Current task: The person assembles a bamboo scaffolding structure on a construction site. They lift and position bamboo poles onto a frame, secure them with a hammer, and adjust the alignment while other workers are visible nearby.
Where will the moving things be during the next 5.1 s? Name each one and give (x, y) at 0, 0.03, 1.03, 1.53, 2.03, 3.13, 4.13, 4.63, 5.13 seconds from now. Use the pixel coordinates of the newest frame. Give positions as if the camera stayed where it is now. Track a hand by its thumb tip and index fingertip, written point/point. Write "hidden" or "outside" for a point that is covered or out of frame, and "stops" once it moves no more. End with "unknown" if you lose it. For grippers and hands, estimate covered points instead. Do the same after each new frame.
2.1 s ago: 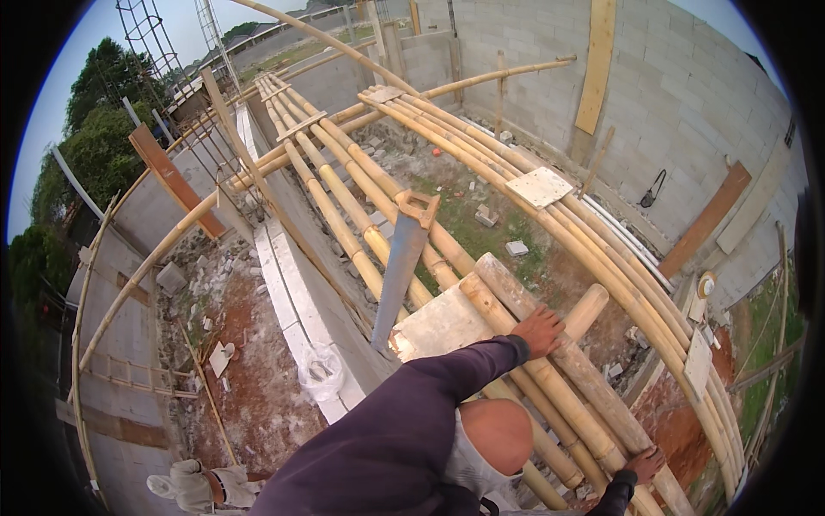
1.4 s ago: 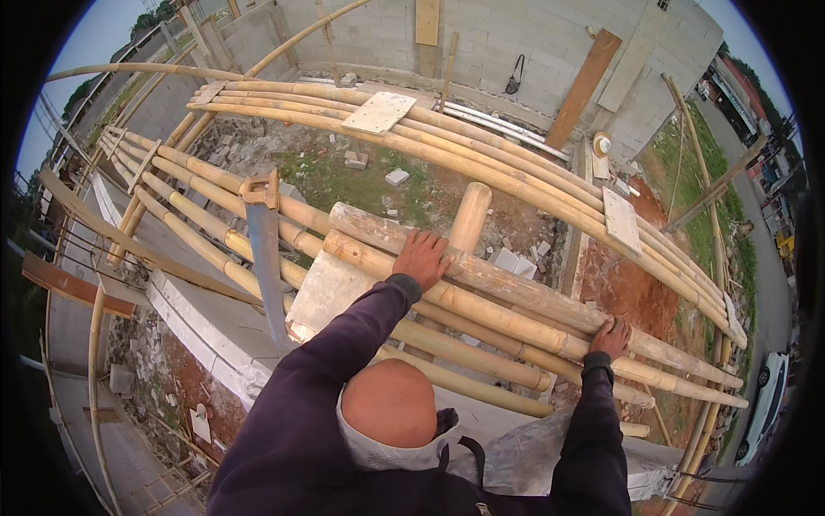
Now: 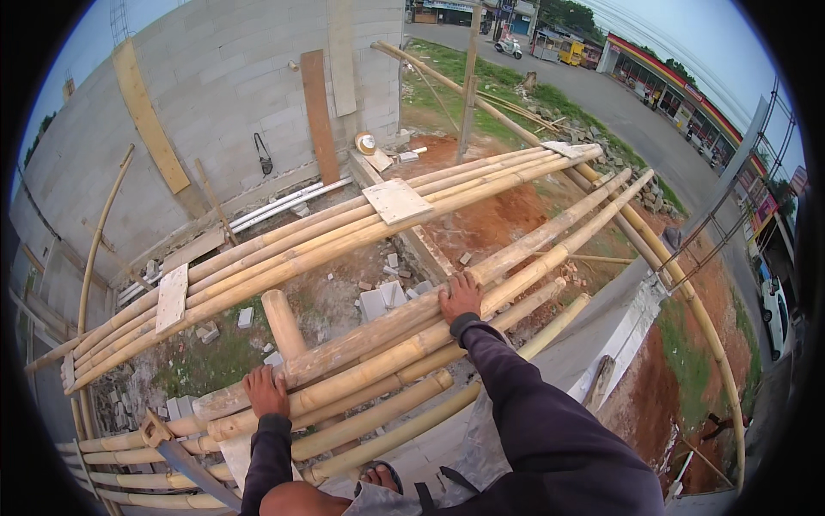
weathered brownish bamboo pole: (419, 311) (420, 311) (431, 299) (433, 297) (436, 293) (428, 299) stops

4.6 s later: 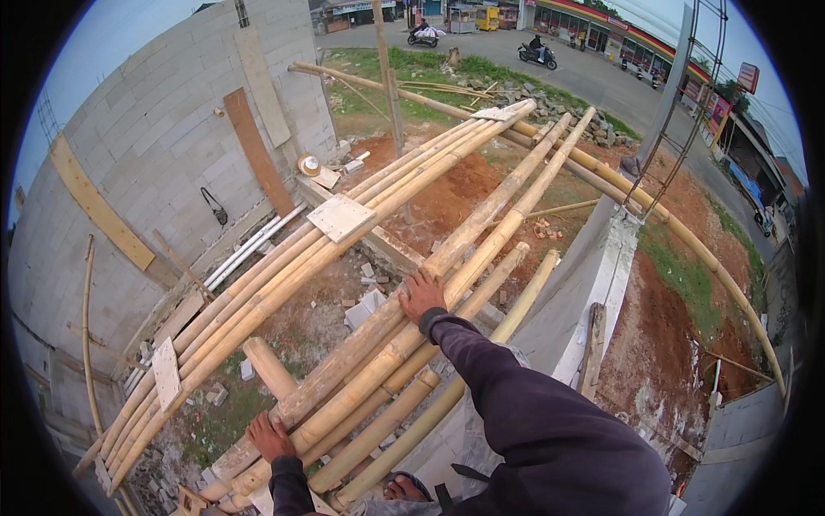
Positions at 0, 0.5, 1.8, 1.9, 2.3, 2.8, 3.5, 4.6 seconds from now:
weathered brownish bamboo pole: (392, 310) (392, 311) (393, 311) (393, 311) (393, 310) (393, 311) (393, 309) (346, 360)
right hand: (401, 293)/(407, 278) (401, 293)/(407, 279) (400, 292)/(406, 279) (400, 294)/(406, 279) (400, 292)/(406, 280) (401, 293)/(406, 279) (401, 293)/(406, 279) (414, 279)/(417, 266)

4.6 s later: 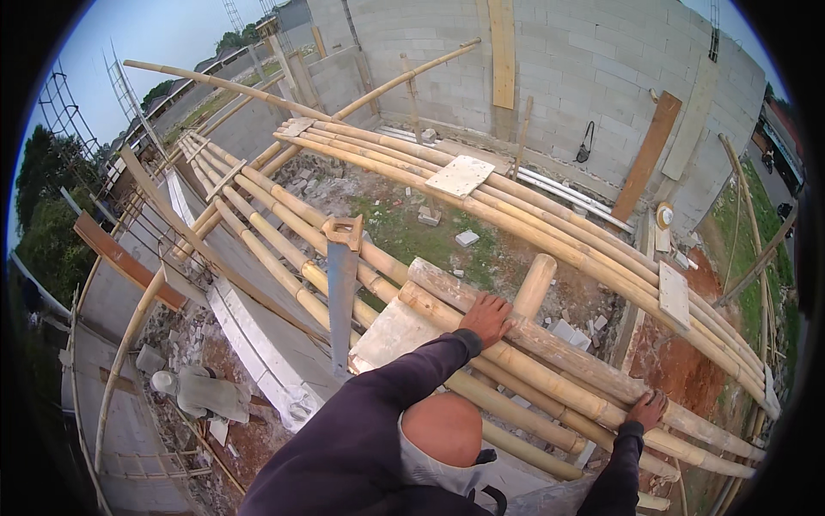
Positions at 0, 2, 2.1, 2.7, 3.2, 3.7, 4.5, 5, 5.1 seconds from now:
weathered brownish bamboo pole: (574, 362) (618, 392) (619, 388) stops

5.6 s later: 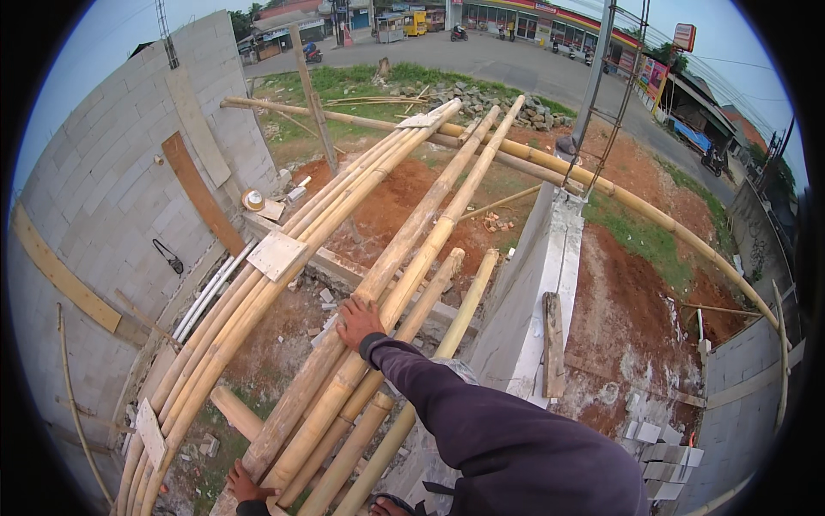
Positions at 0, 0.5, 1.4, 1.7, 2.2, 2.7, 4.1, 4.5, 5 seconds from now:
weathered brownish bamboo pole: (338, 338) (337, 336) (337, 338) (337, 339) (336, 340) (338, 340) (334, 343) (316, 343) (389, 341)
left hand: (280, 496)/(233, 462) (280, 496)/(234, 463) (280, 496)/(233, 462) (280, 496)/(233, 463) (275, 486)/(235, 462) (255, 473)/(237, 467) (266, 477)/(239, 463) (242, 488)/(211, 466) outside
right hand: (339, 324)/(343, 307) (338, 324)/(342, 308) (339, 323)/(342, 308) (339, 324)/(343, 308) (339, 324)/(343, 308) (341, 322)/(345, 307) (344, 318)/(348, 301) (374, 272)/(388, 260) (405, 283)/(412, 289)

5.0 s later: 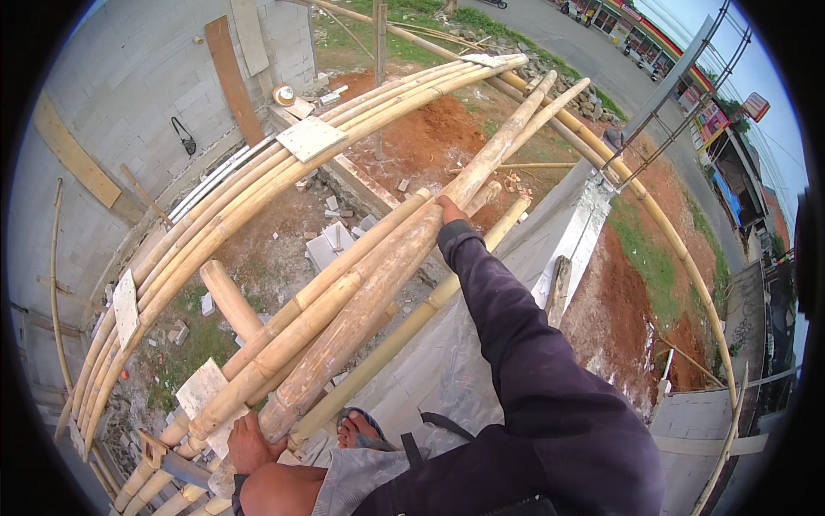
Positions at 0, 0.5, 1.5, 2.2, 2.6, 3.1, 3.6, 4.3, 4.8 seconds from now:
weathered brownish bamboo pole: (412, 245) (449, 255) (426, 320) (428, 313) (421, 308) (440, 287) (444, 281) (442, 284) (444, 289)
left hand: (283, 442)/(254, 419) (278, 445)/(252, 421) (329, 429)/(302, 406) (328, 405)/(312, 388) (277, 460)/(253, 429) (272, 454)/(248, 432) (295, 431)/(271, 408) stops
right hand: (439, 196)/(441, 207) (464, 223)/(466, 236) (490, 228)/(498, 239) (492, 218)/(500, 231) (470, 243)/(504, 250) (460, 247)/(486, 258) (456, 251)/(477, 259) (455, 250)/(483, 259) (460, 251)/(483, 263)

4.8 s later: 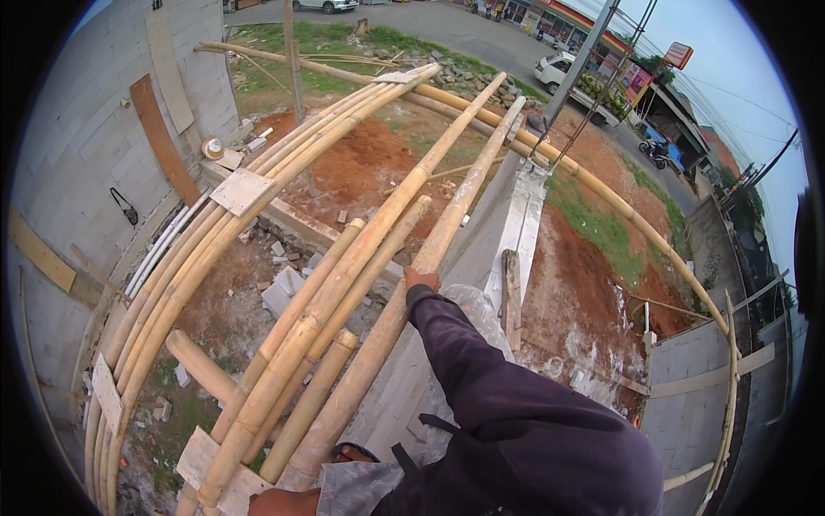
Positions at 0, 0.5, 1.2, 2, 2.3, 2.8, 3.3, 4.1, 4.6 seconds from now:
weathered brownish bamboo pole: (398, 310) (392, 313) (372, 353) stops
long yellow bamboo pole: (356, 257) (356, 257) (288, 342) (293, 330) (301, 329) (304, 342) (332, 328) (305, 373) (304, 400)
left hand: (303, 478)/(271, 462) (294, 490)/(261, 475) (237, 489)/(208, 472) (235, 483)/(206, 468) (235, 483)/(205, 469) (235, 494)/(205, 480) (237, 508)/(211, 503) outside outside/(223, 513)
right hand: (404, 270)/(430, 276) (402, 271)/(427, 274) (360, 279)/(339, 255) (355, 294)/(337, 262) (356, 296)/(339, 264) (364, 307)/(346, 276) (364, 334)/(348, 302) (356, 278)/(368, 271) (369, 258)/(377, 251)

